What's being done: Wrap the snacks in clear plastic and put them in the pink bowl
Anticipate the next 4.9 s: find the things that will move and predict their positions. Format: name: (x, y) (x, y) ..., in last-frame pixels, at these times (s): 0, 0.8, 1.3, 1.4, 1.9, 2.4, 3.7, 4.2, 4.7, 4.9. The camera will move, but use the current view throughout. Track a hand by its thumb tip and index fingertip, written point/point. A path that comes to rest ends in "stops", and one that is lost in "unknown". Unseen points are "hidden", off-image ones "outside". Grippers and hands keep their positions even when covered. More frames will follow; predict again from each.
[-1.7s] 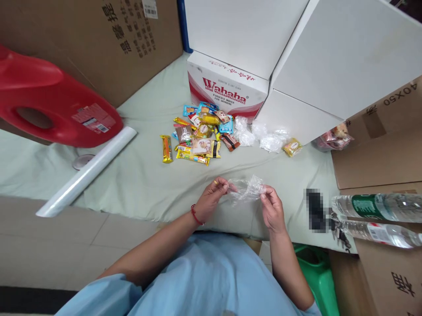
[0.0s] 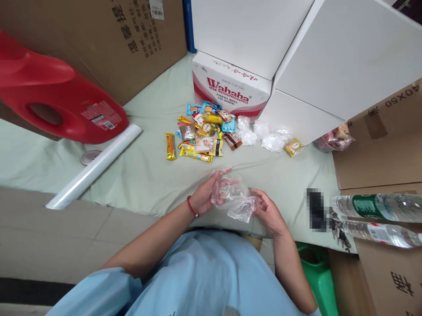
clear plastic wrap sheet: (236, 198) (235, 207) (238, 190) (239, 190) (254, 178) (239, 194) (236, 198) (232, 197) stops
golden yellow snack packet: (206, 129) (206, 129) (206, 129) (206, 129) (206, 129) (206, 129) (206, 129) (218, 137) (233, 147) (237, 175)
left hand: (220, 170)/(231, 170) (217, 172)/(232, 169) (230, 196)/(229, 195) (226, 189)/(226, 190) (208, 177)/(207, 170) (213, 203)/(213, 202) (211, 200)/(216, 182) stops
right hand: (254, 206)/(251, 192) (244, 200)/(238, 193) (252, 189)/(251, 189) (260, 189)/(258, 189) (288, 184)/(291, 187) (283, 182)/(279, 182) (259, 190)/(255, 186) (204, 132)/(197, 129) (230, 153)/(237, 148) (238, 182)/(243, 180)

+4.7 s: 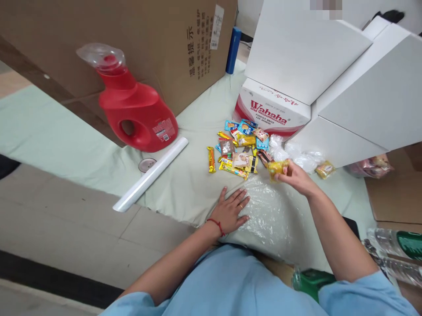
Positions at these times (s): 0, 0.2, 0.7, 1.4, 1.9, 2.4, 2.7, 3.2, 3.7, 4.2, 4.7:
clear plastic wrap sheet: (269, 215) (269, 215) (269, 215) (276, 222) (279, 218) (278, 210) (278, 206) (271, 202) (272, 202) (268, 206) (279, 215)
golden yellow snack packet: (277, 168) (277, 195) (273, 208) (278, 211) (278, 211) (278, 211) (278, 211) (278, 211) (277, 211) (269, 206) (274, 211)
left hand: (249, 218)/(251, 199) (249, 218)/(251, 199) (247, 216)/(251, 198) (239, 230)/(257, 223) (261, 205)/(256, 201) (250, 195)/(247, 198) (246, 211)/(257, 199) (242, 192)/(238, 185) (271, 216)/(279, 212) (258, 210)/(264, 212) (265, 199)/(258, 187)
right hand: (274, 173)/(279, 169) (277, 201)/(282, 201) (278, 214)/(278, 214) (288, 264)/(290, 242) (296, 245)/(290, 245) (301, 245)/(293, 243) (305, 230)/(296, 226) (297, 209)/(293, 202) (278, 192)/(277, 188) (273, 218)/(263, 210) (263, 221)/(261, 222)

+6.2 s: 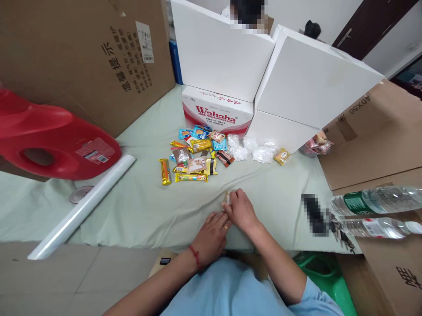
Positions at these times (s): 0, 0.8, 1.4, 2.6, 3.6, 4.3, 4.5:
clear plastic wrap sheet: (228, 198) (283, 169) hidden (281, 170) stops
golden yellow snack packet: (228, 198) (283, 169) hidden (281, 169) stops
clear plastic wrap sheet: (268, 151) (268, 151) (267, 150) (237, 208) (224, 201) (232, 212) (237, 207)
left hand: (223, 233)/(233, 221) (193, 226)/(202, 218) (193, 227)/(201, 219) (234, 209)/(231, 212) (207, 199)/(206, 205) (227, 208)/(224, 206) (233, 217)/(229, 210)
right hand: (223, 203)/(228, 200) (288, 166)/(290, 167) (268, 157)/(266, 154) (240, 208)/(240, 210) (242, 204)/(242, 204) (245, 217)/(242, 218) (249, 214)/(248, 216)

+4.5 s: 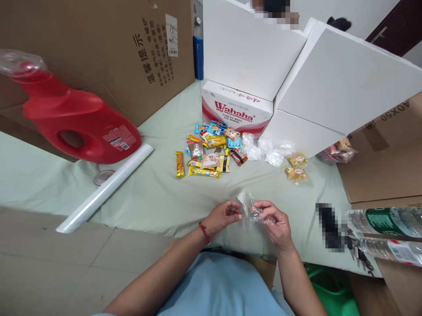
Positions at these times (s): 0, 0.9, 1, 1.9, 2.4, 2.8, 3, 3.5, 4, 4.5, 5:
clear plastic wrap sheet: (249, 208) (242, 204) (237, 201) (242, 209) (246, 214) (240, 217) (241, 223) (243, 222) (247, 221) (232, 214) (227, 207)
left hand: (245, 219)/(240, 210) (230, 203)/(226, 206) (224, 203)/(224, 206) (218, 214)/(218, 195) (230, 214)/(233, 221) (233, 211)/(236, 221) (230, 212)/(235, 222) (230, 219)/(234, 228) (225, 212)/(226, 205) (215, 196)/(219, 206) unknown
right hand: (262, 218)/(261, 219) (262, 219)/(262, 225) (275, 209)/(274, 211) (246, 191)/(248, 196) (250, 201)/(252, 207) (247, 208)/(246, 208) (242, 213)/(243, 215) (258, 210)/(259, 212) (281, 208)/(282, 209) (278, 215)/(274, 217) (246, 206)/(244, 204)

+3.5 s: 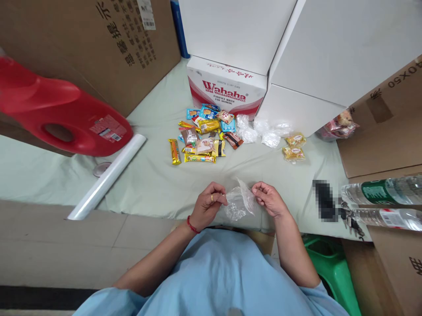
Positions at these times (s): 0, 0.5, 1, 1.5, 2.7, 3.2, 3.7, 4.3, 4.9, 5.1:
clear plastic wrap sheet: (239, 201) (244, 201) (229, 195) (225, 189) (230, 197) (238, 193) (235, 194) (243, 198) (249, 196) (248, 191)
left hand: (224, 198)/(228, 207) (220, 193)/(221, 187) (209, 179)/(216, 188) unknown
right hand: (252, 189)/(254, 191) (275, 186)/(277, 187) (272, 193)/(269, 195) (241, 187)/(240, 185) (261, 188)/(258, 189) (257, 166)/(255, 168) (238, 165)/(238, 166) (251, 149)/(253, 153) (253, 173)/(254, 174) (256, 174)/(258, 174)

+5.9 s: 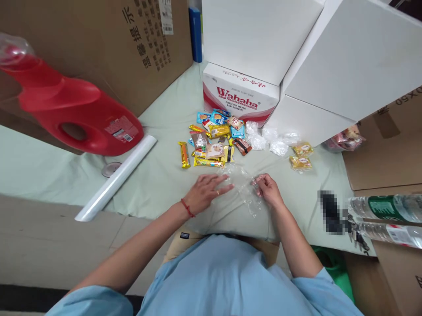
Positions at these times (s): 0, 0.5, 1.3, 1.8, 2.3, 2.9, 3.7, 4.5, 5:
clear plastic wrap sheet: (243, 186) (251, 192) (262, 194) (249, 197) (258, 201) (239, 198) stops
white and red snack packet: hidden hidden (208, 126) (208, 126) (208, 126) (208, 126) (208, 126) (224, 130) (237, 133)
left hand: (209, 191)/(231, 183) (223, 190)/(232, 196) (237, 200)/(250, 202) (212, 198)/(212, 201) (235, 203)/(239, 188) (235, 209)/(237, 188) (235, 210)/(236, 190) (234, 208)/(237, 189) (234, 207)/(237, 189)
right hand: (256, 178)/(259, 181) (274, 187)/(276, 190) (278, 196)/(278, 200) (274, 199)/(273, 200) (279, 208)/(278, 209) (261, 195)/(258, 198) (209, 119)/(210, 121) (202, 124)/(199, 125) (240, 120)/(237, 120)

